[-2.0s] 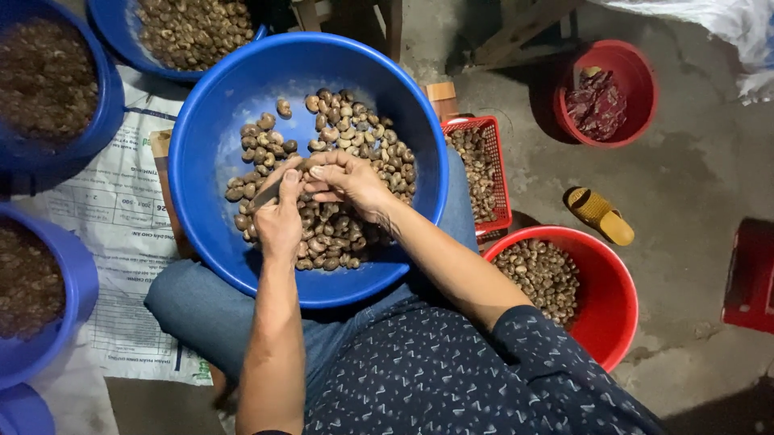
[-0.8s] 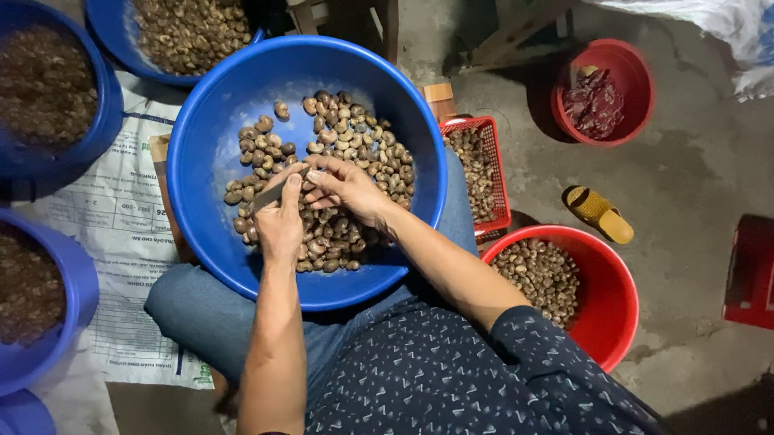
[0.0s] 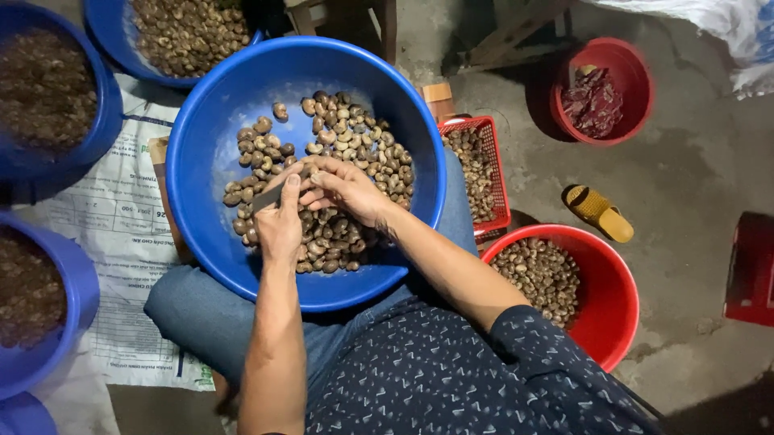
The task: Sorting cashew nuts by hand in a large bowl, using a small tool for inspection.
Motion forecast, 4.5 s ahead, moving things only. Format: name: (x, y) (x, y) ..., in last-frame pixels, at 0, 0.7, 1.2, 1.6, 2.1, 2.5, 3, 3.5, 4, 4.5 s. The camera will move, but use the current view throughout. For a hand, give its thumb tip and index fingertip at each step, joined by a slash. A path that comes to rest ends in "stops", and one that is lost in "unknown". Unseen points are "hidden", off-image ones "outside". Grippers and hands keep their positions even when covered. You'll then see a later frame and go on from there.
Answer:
cashew nut: (311, 176) (313, 173) (313, 176) (376, 154) hidden hidden hidden hidden hidden hidden
left hand: (295, 176)/(300, 163) (294, 175)/(299, 161) (294, 175)/(299, 165) (275, 176)/(284, 166) (285, 176)/(291, 165) (291, 178)/(294, 167) (292, 172)/(297, 163) (293, 175)/(298, 166) stops
right hand: (315, 177)/(302, 162) (317, 177)/(303, 159) (318, 177)/(307, 160) (382, 162)/(374, 143) (537, 255)/(538, 249) (515, 198)/(522, 184) (342, 179)/(337, 163) (323, 173)/(326, 163) (321, 173)/(315, 160) (319, 170)/(313, 155)

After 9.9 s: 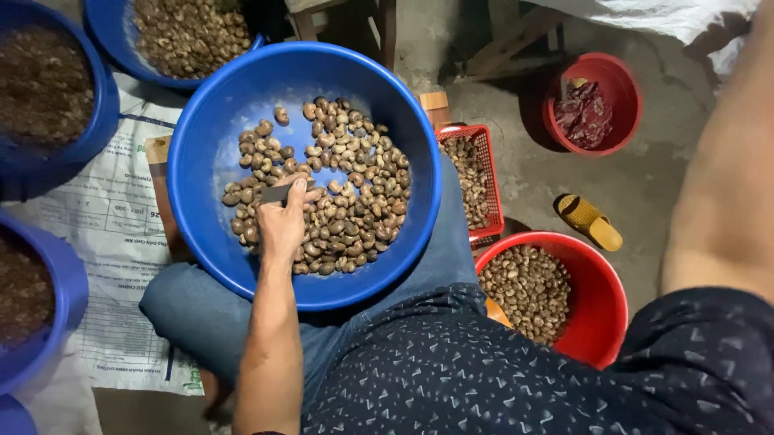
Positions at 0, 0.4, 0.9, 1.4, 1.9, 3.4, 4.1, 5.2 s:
right hand: (738, 9)/outside (347, 166)/(341, 145) (351, 184)/(352, 174) (351, 180)/(346, 174) (328, 178)/(328, 177) (327, 169)/(324, 165) (326, 168)/(323, 167) (325, 171)/(319, 155)

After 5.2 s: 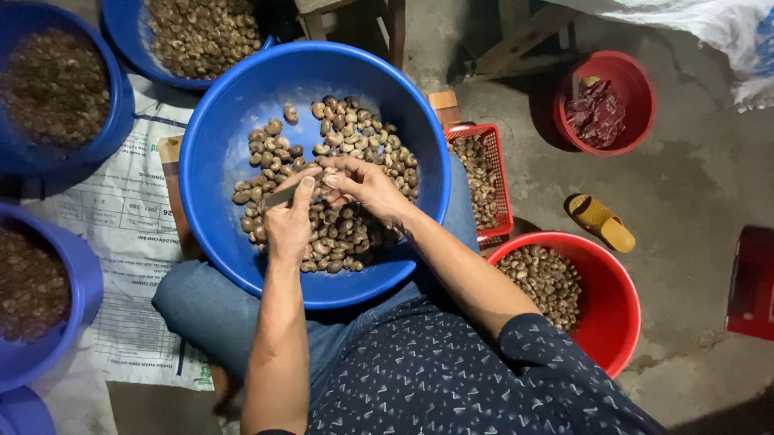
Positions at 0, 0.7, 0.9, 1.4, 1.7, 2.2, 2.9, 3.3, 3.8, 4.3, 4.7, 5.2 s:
cashew nut: (327, 173) (339, 176) (412, 161) hidden hidden hidden hidden hidden hidden hidden hidden hidden
left hand: (310, 181)/(316, 172) (308, 179)/(315, 170) (299, 178)/(306, 169) (306, 178)/(312, 173) (305, 179)/(313, 172) (302, 182)/(307, 174) (305, 185)/(309, 177) (290, 179)/(295, 169) (304, 179)/(309, 166) (302, 179)/(308, 167) (307, 180)/(313, 170) (299, 179)/(305, 166)
right hand: (330, 178)/(324, 163) (340, 180)/(337, 160) (404, 172)/(414, 152) (539, 258)/(551, 258) (537, 225)/(548, 224) (328, 169)/(321, 160) (323, 166)/(318, 162) (317, 178)/(322, 168) (326, 176)/(315, 168) stops

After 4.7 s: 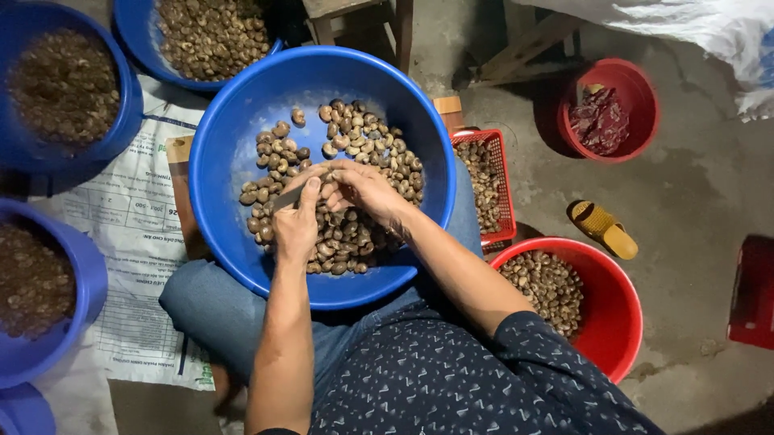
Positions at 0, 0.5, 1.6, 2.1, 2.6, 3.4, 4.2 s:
right hand: (336, 172)/(323, 165) (334, 173)/(320, 168) (331, 177)/(329, 177) (332, 176)/(330, 180) (333, 172)/(328, 177) (329, 179)/(326, 162) (333, 175)/(321, 165)

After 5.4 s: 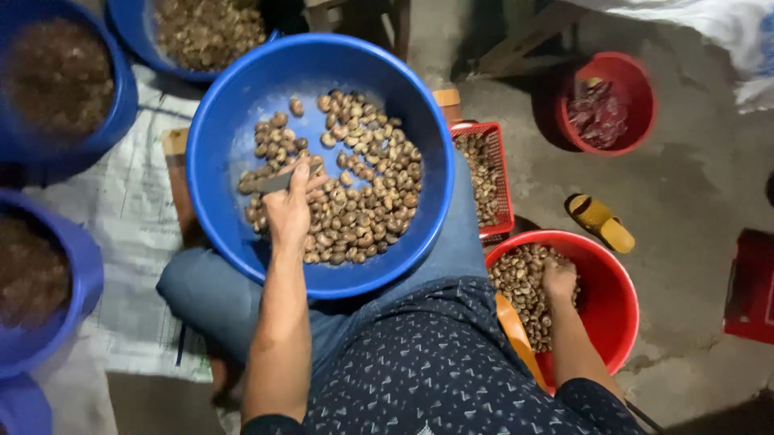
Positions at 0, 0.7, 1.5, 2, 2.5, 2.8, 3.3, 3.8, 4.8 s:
cashew nut: hidden hidden (328, 145) (322, 162) (324, 162) (324, 165) stops
right hand: (543, 256)/(553, 258) (356, 147)/(342, 126) (330, 151)/(328, 139) (325, 166)/(328, 155) (327, 168)/(326, 149) (327, 172)/(327, 151) (324, 177)/(327, 155) (325, 179)/(332, 160) (327, 178)/(335, 161)

